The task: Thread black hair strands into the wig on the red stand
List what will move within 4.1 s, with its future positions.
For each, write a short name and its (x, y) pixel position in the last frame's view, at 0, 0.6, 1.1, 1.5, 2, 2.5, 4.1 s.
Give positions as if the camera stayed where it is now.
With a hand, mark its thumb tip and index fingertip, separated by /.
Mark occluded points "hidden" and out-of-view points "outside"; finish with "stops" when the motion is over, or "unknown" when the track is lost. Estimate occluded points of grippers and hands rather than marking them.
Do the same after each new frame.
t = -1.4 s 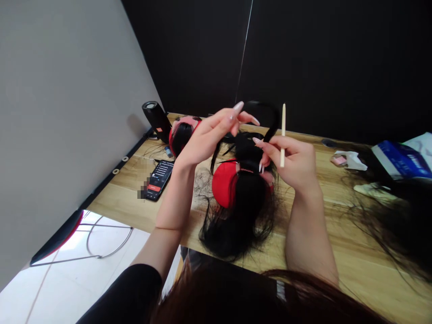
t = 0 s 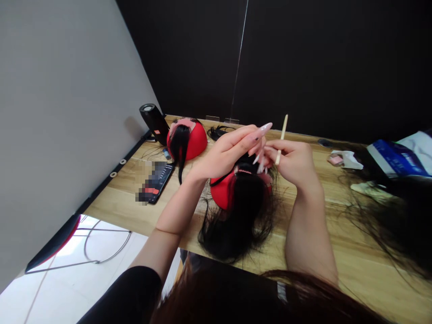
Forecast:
thin wooden stick tool: (282, 140) (286, 136) (281, 141) (284, 137) (290, 137) (288, 139) (287, 181)
thin bundle of black hair strands: (257, 140) (254, 162) (259, 146) (264, 145) (262, 151) (258, 146) (221, 155)
left hand: (263, 132)/(257, 155) (271, 141)/(265, 157) (266, 139)/(258, 155) (267, 139)/(260, 155) (270, 141)/(257, 159) (269, 138)/(250, 156) (242, 114)/(234, 138)
right hand: (260, 148)/(257, 150) (260, 158)/(257, 143) (258, 152)/(257, 148) (260, 151)/(258, 141) (266, 147)/(265, 145) (264, 152)/(263, 141) (265, 165)/(259, 160)

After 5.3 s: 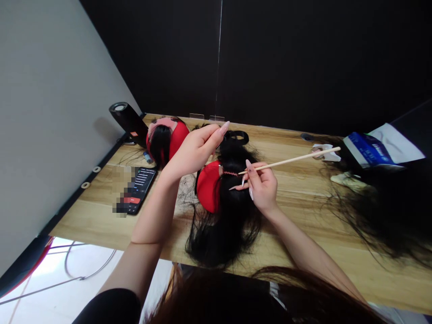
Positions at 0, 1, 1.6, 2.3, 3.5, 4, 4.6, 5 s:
thin wooden stick tool: (289, 161) (277, 151) (279, 154) (277, 153) (282, 164) stops
thin bundle of black hair strands: (197, 178) (198, 180) (198, 179) (197, 184) (194, 201) (192, 208) (192, 207) (191, 202)
left hand: (230, 127)/(216, 149) (233, 132)/(219, 153) (234, 132)/(219, 153) (238, 134)/(220, 156) (247, 165)/(237, 175) (244, 167)/(235, 177) (239, 167)/(232, 175) (234, 161)/(225, 172)

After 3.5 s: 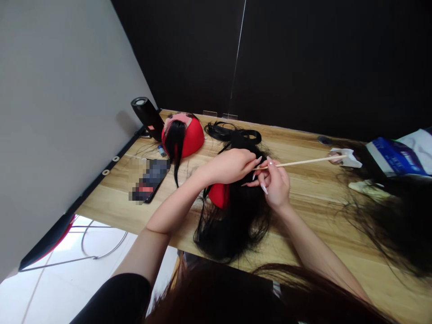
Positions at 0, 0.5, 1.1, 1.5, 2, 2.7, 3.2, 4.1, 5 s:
thin bundle of black hair strands: (207, 193) (204, 200) (203, 200) (203, 194) (204, 196) (204, 195) (219, 185) stops
left hand: (262, 162)/(250, 171) (258, 164)/(247, 174) (253, 164)/(244, 172) (248, 158)/(238, 168) (257, 163)/(243, 176) (249, 162)/(237, 174) (259, 152)/(239, 166) (259, 154)/(238, 165) (254, 150)/(236, 163)

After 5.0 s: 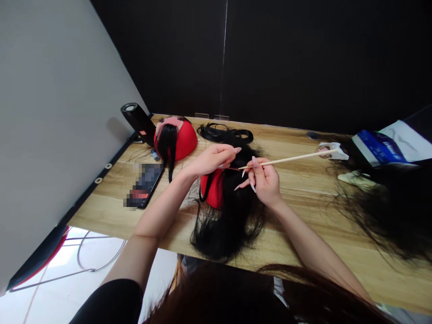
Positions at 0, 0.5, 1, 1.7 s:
thin wooden stick tool: (288, 159) (285, 156) (305, 160) (336, 157)
left hand: (242, 149)/(226, 163) (245, 150)/(227, 164) (240, 145)/(223, 158) (237, 142)/(224, 158)
right hand: (254, 162)/(248, 165) (258, 155)/(256, 165) (257, 163)/(251, 165) (280, 154)/(282, 159)

